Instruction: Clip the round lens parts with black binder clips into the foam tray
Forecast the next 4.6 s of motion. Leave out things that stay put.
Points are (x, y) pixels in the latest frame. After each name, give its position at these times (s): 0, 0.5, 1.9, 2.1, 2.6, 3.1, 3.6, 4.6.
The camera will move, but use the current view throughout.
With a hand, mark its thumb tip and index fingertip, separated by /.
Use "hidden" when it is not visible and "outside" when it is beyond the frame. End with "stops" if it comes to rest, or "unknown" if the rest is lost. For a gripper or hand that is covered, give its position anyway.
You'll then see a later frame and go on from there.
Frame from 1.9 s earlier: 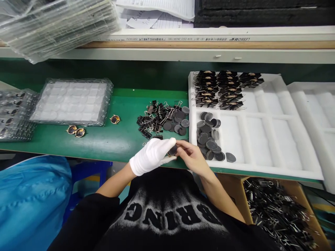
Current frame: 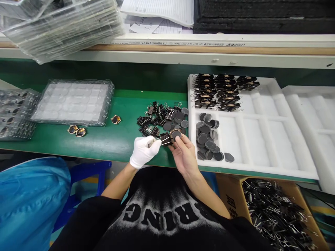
gold round lens part with black discs: (176, 135) (174, 136) (178, 153) (176, 155) (177, 160) (250, 116) (258, 82) (251, 91)
black binder clip: (166, 139) (166, 140) (185, 153) (184, 156) (183, 167) (252, 115) hidden hidden
black binder clip: hidden hidden (163, 152) (168, 157) (169, 154) (235, 119) (245, 85) hidden
left hand: (158, 139)/(152, 150) (154, 139)/(153, 148) (158, 152)/(146, 157) (162, 158)/(147, 160) (164, 144)/(156, 156) (169, 151)/(169, 161) (168, 160)/(171, 159) (158, 156)/(161, 155)
right hand: (176, 137)/(176, 133) (175, 137)/(175, 134) (174, 155)/(170, 150) (173, 159)/(169, 154) (186, 155)/(174, 143) (241, 123)/(237, 116) (253, 86)/(247, 83) (259, 94)/(262, 86)

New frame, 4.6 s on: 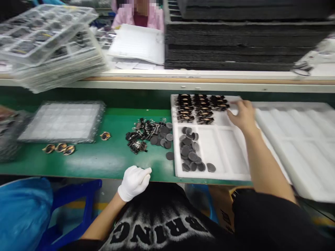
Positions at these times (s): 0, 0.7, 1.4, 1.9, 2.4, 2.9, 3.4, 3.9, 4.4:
gold round lens part: (105, 136) (111, 138) (143, 160) (153, 162) (164, 164) (158, 160) (153, 169) (163, 148) (168, 147)
dark round disc pad: (211, 167) (212, 166) (143, 160) (153, 162) (164, 164) (158, 162) (153, 171) (163, 150) (169, 148)
black binder clip: hidden hidden hidden hidden hidden (159, 150) (155, 158) (156, 152) (163, 153)
left hand: (145, 170)/(148, 169) (115, 140)/(106, 129) (147, 162)/(144, 144) (155, 167)/(153, 150) (152, 137)/(148, 139) (154, 144)/(151, 148) (153, 163)/(140, 163) (152, 155)/(145, 164) (155, 150)/(152, 153)
right hand: (228, 110)/(230, 104) (210, 165)/(209, 162) (153, 166)/(143, 163) (155, 163)/(155, 157) (164, 163)/(164, 159) (160, 160)/(159, 156) (155, 169)/(154, 165) (163, 150)/(164, 151) (169, 148)/(170, 149)

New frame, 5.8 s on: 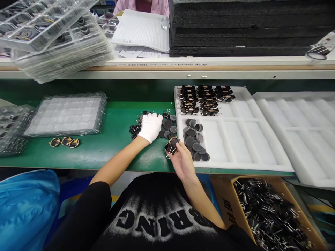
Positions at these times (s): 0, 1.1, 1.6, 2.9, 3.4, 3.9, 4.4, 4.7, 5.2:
gold round lens part: (174, 143) (171, 142) (166, 135) (166, 148) (171, 148) (170, 148) (170, 147) (170, 148) (173, 145)
dark round disc pad: (174, 143) (172, 143) (166, 136) (166, 149) (171, 148) (170, 149) (170, 148) (170, 149) (172, 146)
black binder clip: (171, 149) (168, 149) (164, 141) (167, 156) (178, 150) (177, 150) (177, 150) (177, 149) (179, 146)
black binder clip: hidden hidden hidden (162, 137) (163, 146) (164, 146) (163, 145) (163, 147) (166, 145)
left hand: (160, 124)/(158, 121) (160, 117)/(153, 122) (159, 122)/(160, 119) (163, 141)/(149, 142) (159, 143)/(145, 146) (159, 144)/(144, 145) (159, 143)/(144, 145) (160, 144)/(147, 147) (167, 142)/(161, 150)
right hand: (176, 142)/(176, 141) (173, 142)/(170, 139) (165, 136)/(165, 131) (168, 147)/(166, 143) (165, 152)/(166, 144) (165, 155)/(164, 143) (165, 152)/(165, 150) (165, 154)/(167, 152) (176, 144)/(175, 133)

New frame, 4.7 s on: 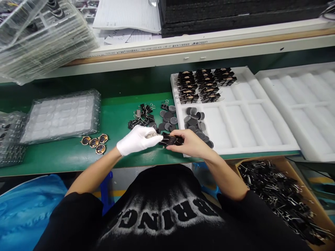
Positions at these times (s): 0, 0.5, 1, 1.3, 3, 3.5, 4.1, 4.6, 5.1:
gold round lens part: (172, 140) (174, 137) (196, 125) (244, 89) hidden (227, 86) stops
dark round disc pad: (172, 141) (174, 137) (196, 127) (243, 91) hidden hidden hidden hidden hidden
black binder clip: (179, 141) (182, 137) (204, 125) (252, 89) hidden hidden hidden hidden hidden
black binder clip: (165, 140) (167, 138) (187, 128) (234, 91) hidden hidden hidden hidden hidden
gold round lens part: (86, 140) (86, 140) (86, 140) (86, 140) hidden (121, 130) (162, 125) (167, 125) (187, 104)
dark round disc pad: hidden hidden hidden hidden hidden (174, 120) (166, 124) (170, 129) (189, 105)
left hand: (161, 137)/(149, 142) (168, 134)/(163, 143) (172, 140)/(173, 128) (167, 155)/(170, 146) (128, 141)/(120, 131) (127, 132)/(120, 129) (167, 125)/(160, 119) (168, 133)/(159, 135) (168, 103)/(163, 103)
right hand: (168, 147)/(169, 144) (178, 136)/(176, 124) (198, 128)/(195, 124) (237, 93)/(240, 90) unknown

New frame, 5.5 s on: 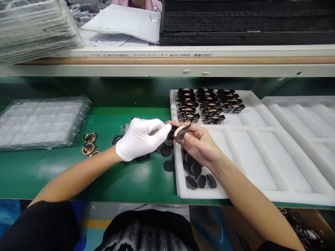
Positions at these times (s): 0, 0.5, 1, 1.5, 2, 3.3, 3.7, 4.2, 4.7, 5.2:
gold round lens part: (182, 131) (168, 144) (176, 128) (175, 131) (186, 126) (175, 147) (177, 151) (175, 142) (171, 135) (168, 138)
dark round disc pad: (183, 132) (169, 146) (178, 128) (175, 131) (187, 127) (175, 148) (178, 153) (175, 145) (172, 136) (168, 139)
black binder clip: (172, 130) (162, 144) (164, 133) (169, 134) (185, 137) (183, 147) (186, 151) (183, 143) (181, 134) (176, 136)
black binder clip: hidden hidden hidden hidden (147, 153) (164, 146) (167, 150) (168, 143) (163, 137) (161, 139)
left hand: (169, 127)/(158, 140) (161, 153)/(143, 150) (159, 140)/(142, 145) (163, 141)/(149, 147) (145, 153)/(133, 152) (161, 150)/(145, 152) (162, 156)/(143, 153) (162, 136)/(157, 149) (163, 141)/(154, 152) (161, 144)/(149, 150)
right hand: (181, 134)/(177, 132) (169, 146)/(168, 142) (175, 129)/(173, 129) (172, 131)/(171, 128) (184, 123)/(183, 126) (168, 154)/(169, 149) (172, 158)/(174, 159) (174, 140)/(169, 142) (176, 149)/(179, 115) (174, 137)/(173, 131)

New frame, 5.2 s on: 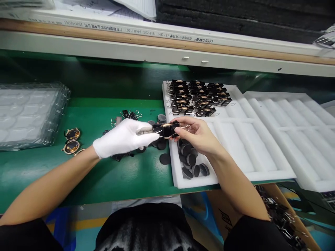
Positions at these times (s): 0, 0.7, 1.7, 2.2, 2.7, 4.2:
gold round lens part: (167, 131) (217, 119) (227, 104) hidden hidden hidden
dark round disc pad: (167, 132) (216, 121) (226, 105) hidden hidden hidden
black binder clip: (175, 128) (224, 122) hidden hidden hidden hidden
black binder clip: (159, 132) (208, 119) (220, 105) hidden hidden hidden
gold round lens part: (80, 153) (80, 153) (80, 153) (80, 153) (83, 159) (160, 136)
dark round disc pad: (204, 170) (204, 170) (204, 170) (204, 170) hidden (162, 137)
left hand: (160, 137)/(146, 144) (152, 152)/(154, 142) (119, 147)/(127, 141) (55, 153)/(52, 143) (92, 161)/(81, 148) (166, 140)/(168, 121)
right hand: (173, 129)/(171, 124) (226, 117)/(223, 112) (230, 105)/(229, 102) unknown

